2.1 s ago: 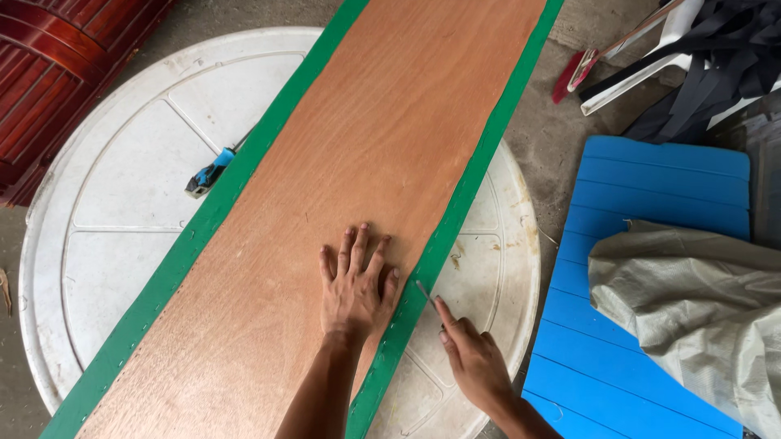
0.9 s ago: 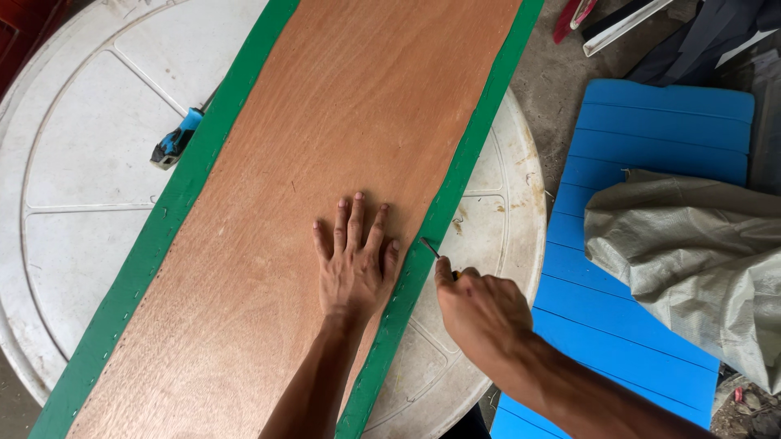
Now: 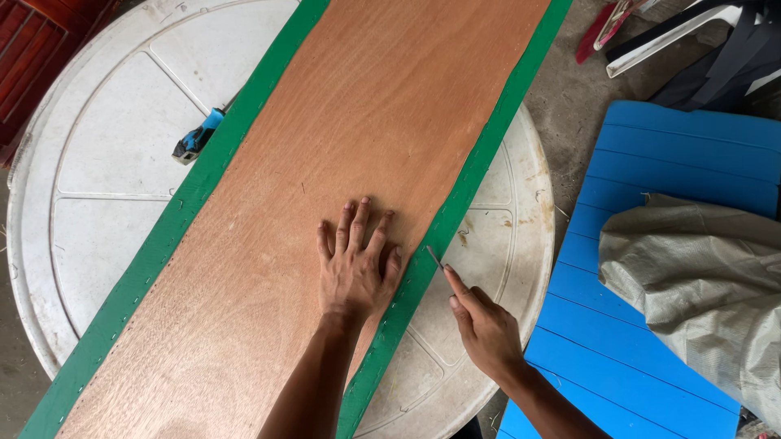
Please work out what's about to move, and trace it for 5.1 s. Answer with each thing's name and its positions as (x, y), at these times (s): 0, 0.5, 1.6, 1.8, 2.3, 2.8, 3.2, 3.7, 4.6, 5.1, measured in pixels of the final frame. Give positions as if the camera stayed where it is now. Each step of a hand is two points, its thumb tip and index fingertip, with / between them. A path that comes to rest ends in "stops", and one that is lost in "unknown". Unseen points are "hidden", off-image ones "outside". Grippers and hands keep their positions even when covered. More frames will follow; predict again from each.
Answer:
flathead screwdriver with yellow and black handle: (445, 270) (457, 245) (446, 253) (447, 260) (469, 244) (460, 241) (455, 243) (457, 245) (477, 230) (466, 236)
left hand: (396, 251)/(387, 211) (395, 248)/(386, 211) (390, 260)/(380, 225) (391, 261)/(381, 225) (413, 209)/(404, 173) (412, 210)/(400, 173) (416, 213)/(404, 175) (413, 216)/(403, 178) stops
right hand: (449, 297)/(447, 263) (468, 274)/(462, 247) (456, 282)/(449, 249) (452, 294)/(454, 254) (480, 265)/(473, 244) (476, 267)/(468, 243) (463, 275)/(459, 239) (471, 278)/(462, 243) (494, 256)/(481, 233) (488, 263)/(471, 234)

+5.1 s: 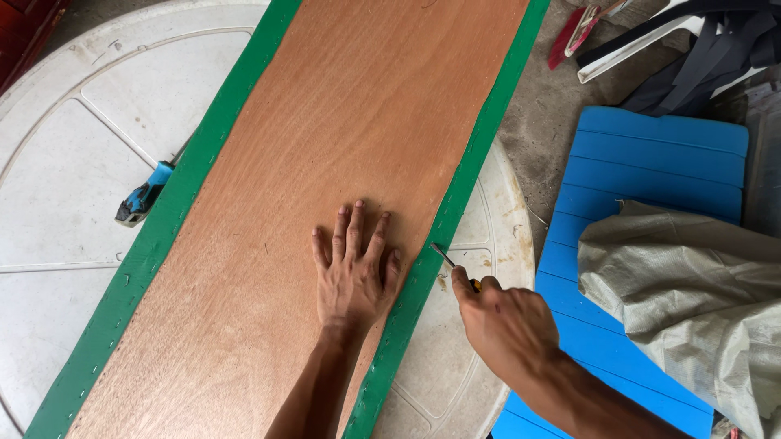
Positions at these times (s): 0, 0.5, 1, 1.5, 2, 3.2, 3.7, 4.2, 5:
flathead screwdriver with yellow and black handle: (456, 268) (454, 271) (460, 268) (463, 251) (463, 244) (456, 231) (460, 241) (460, 242) (471, 234)
right hand: (480, 299)/(462, 266) (466, 307)/(455, 273) (468, 299)/(461, 266) (473, 280)/(464, 250) (476, 277)/(465, 243) (464, 262)/(460, 230) (472, 270)/(462, 242) (473, 270)/(461, 244) (487, 266)/(475, 237)

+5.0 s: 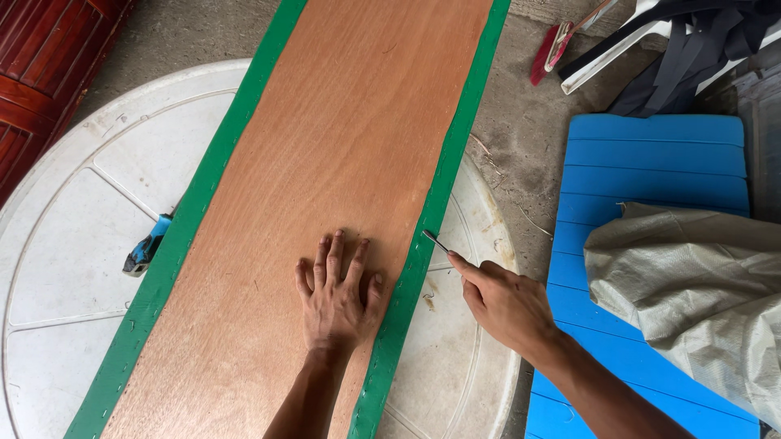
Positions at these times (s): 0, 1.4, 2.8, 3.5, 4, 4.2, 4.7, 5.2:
flathead screwdriver with yellow and black handle: (449, 254) (443, 247) (474, 213) (471, 208) (474, 217) (475, 216) (472, 240) (468, 231)
left hand: (376, 277)/(361, 239) (375, 278)/(360, 241) (397, 238)/(382, 207) (400, 234)/(384, 203) (401, 244)/(384, 214) stops
right hand: (469, 283)/(454, 256) (463, 273)/(447, 249) (491, 238)/(481, 218) (503, 227)/(477, 204) (494, 246)/(476, 218) (492, 243)/(476, 214) (491, 265)/(476, 237) (497, 251)/(473, 224)

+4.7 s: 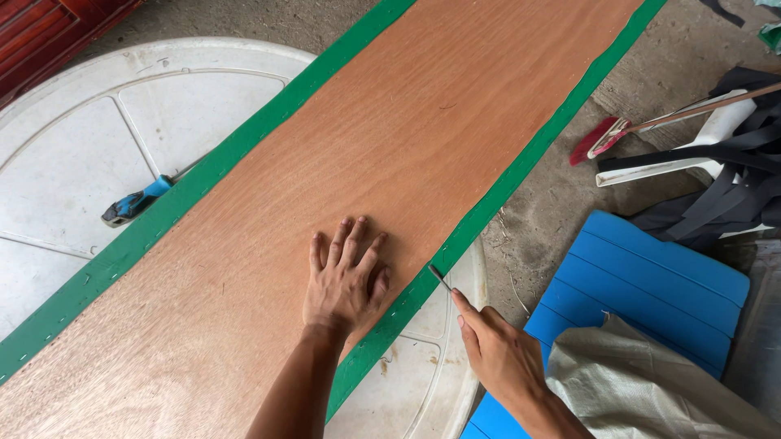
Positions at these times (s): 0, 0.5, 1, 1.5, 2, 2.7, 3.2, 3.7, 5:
flathead screwdriver with yellow and black handle: (451, 291) (450, 281) (445, 276) (450, 280) (445, 291) (444, 281) (442, 287) (439, 291) (439, 313)
right hand: (461, 324)/(456, 290) (472, 312)/(458, 276) (452, 311)/(450, 273) (455, 314)/(450, 277) (456, 324)/(447, 288) (475, 326)/(449, 283) (463, 328)/(448, 288) (448, 323)/(444, 285) (448, 354)/(442, 310)

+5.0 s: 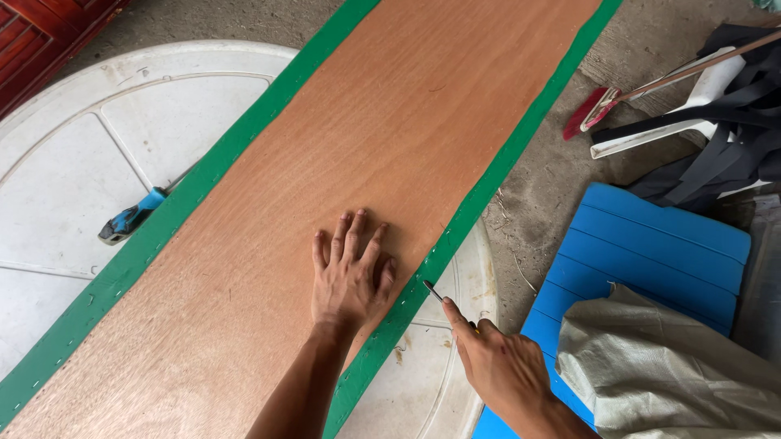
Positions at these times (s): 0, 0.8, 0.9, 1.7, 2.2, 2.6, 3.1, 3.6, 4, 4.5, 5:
flathead screwdriver with yellow and black handle: (444, 301) (435, 293) (432, 291) (427, 292) (429, 293) (426, 294) (425, 294) (423, 290) (475, 258) (470, 245) (473, 241)
right hand: (457, 341)/(447, 298) (461, 330)/(441, 289) (457, 329)/(437, 287) (446, 333)/(428, 285) (449, 332)/(435, 292) (433, 331)/(427, 289) (443, 331)/(429, 290) (427, 325)/(428, 285) (479, 286)/(479, 257) (480, 270)/(474, 247) (493, 263)/(478, 237)

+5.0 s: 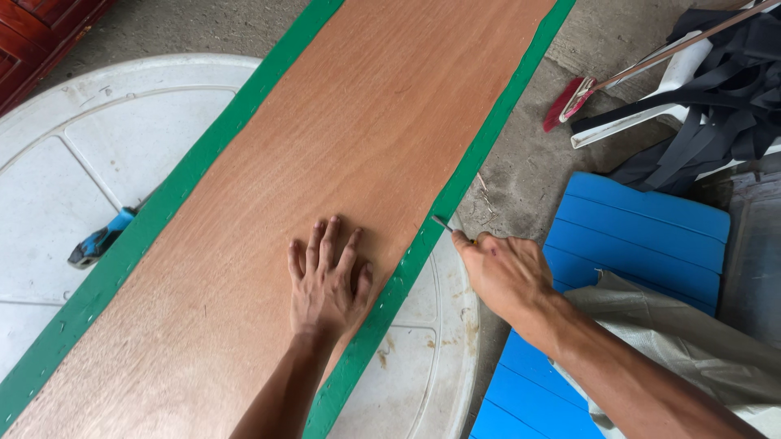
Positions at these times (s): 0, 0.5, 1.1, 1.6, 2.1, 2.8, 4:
flathead screwdriver with yellow and black handle: (455, 234) (452, 241) (463, 222) (461, 217) (461, 216) (455, 219) (472, 202)
left hand: (367, 271)/(355, 231) (366, 272)/(355, 233) (373, 248)/(358, 225) (407, 193)/(389, 163) stops
right hand: (476, 254)/(460, 229) (463, 271)/(456, 243) (474, 251)/(466, 223) (477, 245)/(465, 219) (479, 238)/(462, 214) (478, 243)/(457, 208) (496, 228)/(472, 201)

